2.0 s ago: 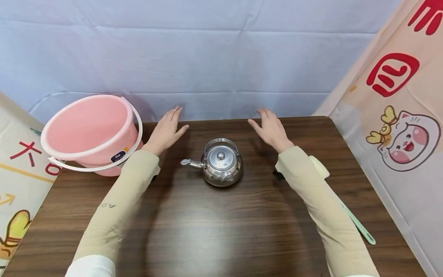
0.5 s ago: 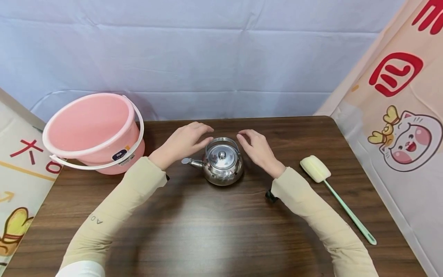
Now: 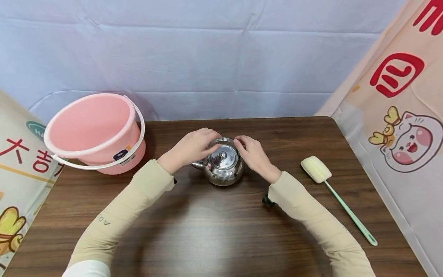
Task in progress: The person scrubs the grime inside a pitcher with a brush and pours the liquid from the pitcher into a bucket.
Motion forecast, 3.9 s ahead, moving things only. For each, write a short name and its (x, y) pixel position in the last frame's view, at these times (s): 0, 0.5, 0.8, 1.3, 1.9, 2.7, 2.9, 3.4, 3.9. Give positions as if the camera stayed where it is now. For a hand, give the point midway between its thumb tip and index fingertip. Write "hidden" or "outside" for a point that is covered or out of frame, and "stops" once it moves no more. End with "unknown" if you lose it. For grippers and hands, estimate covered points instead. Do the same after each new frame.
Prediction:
round steel teapot lid: (224, 157) (224, 157) (224, 157) (226, 157) (225, 157) (225, 156) (225, 156) (225, 152) (224, 146)
left hand: (226, 143) (230, 148) (232, 152) (232, 155) (231, 157) (231, 156) (231, 156) (232, 151) (231, 145)

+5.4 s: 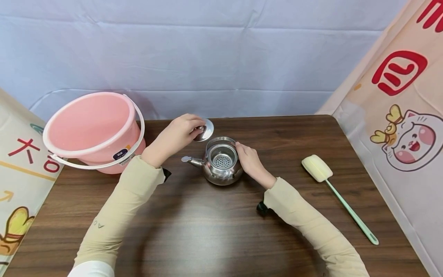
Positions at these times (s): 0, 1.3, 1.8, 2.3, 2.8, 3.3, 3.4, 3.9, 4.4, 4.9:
round steel teapot lid: (203, 129) (183, 136) (181, 140) (183, 144) (184, 149) (185, 151) stops
left hand: (209, 127) (190, 134) (188, 138) (189, 142) (190, 147) (191, 150) (191, 151) (191, 152) (191, 147) (196, 142)

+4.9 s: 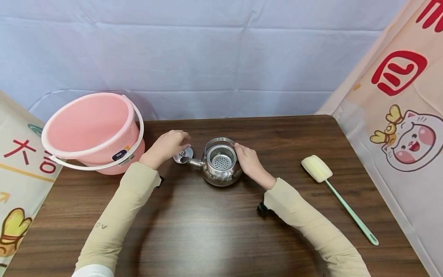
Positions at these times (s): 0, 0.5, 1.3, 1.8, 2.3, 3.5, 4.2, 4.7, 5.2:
left hand: (196, 143) (205, 142) (220, 152) (227, 162) (229, 170) (226, 176) (227, 176) (227, 174) (224, 171)

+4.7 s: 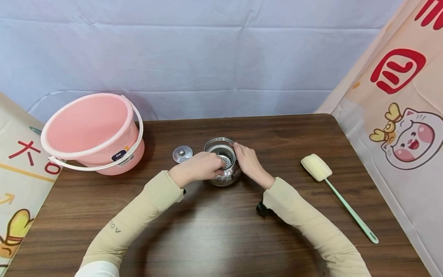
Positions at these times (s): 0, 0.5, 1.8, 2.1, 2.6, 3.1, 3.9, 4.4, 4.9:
perforated steel tea strainer: (221, 159) (221, 159) (221, 155) (221, 152) (220, 147) (216, 140) (205, 132) (195, 131) (186, 131)
left hand: (226, 174) (223, 171) (221, 165) (220, 162) (219, 157) (214, 151) (202, 144) (194, 143) (185, 145)

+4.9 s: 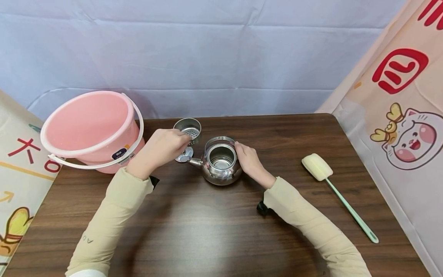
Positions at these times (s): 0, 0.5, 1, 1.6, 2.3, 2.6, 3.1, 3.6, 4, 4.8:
perforated steel tea strainer: (188, 130) (181, 134) (174, 138) (168, 141) (163, 145) (162, 146) (161, 147) (161, 148) stops
left hand: (187, 144) (182, 146) (178, 149) (172, 153) (167, 156) (165, 156) (164, 157) (164, 158) (164, 160) (166, 162)

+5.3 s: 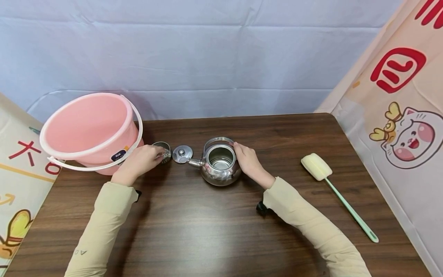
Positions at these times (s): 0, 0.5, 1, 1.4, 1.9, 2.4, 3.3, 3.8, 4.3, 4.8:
left hand: (169, 156) (181, 147) (196, 142) (206, 140) (214, 139) (216, 140) (213, 143) (213, 142) (214, 143) (219, 145)

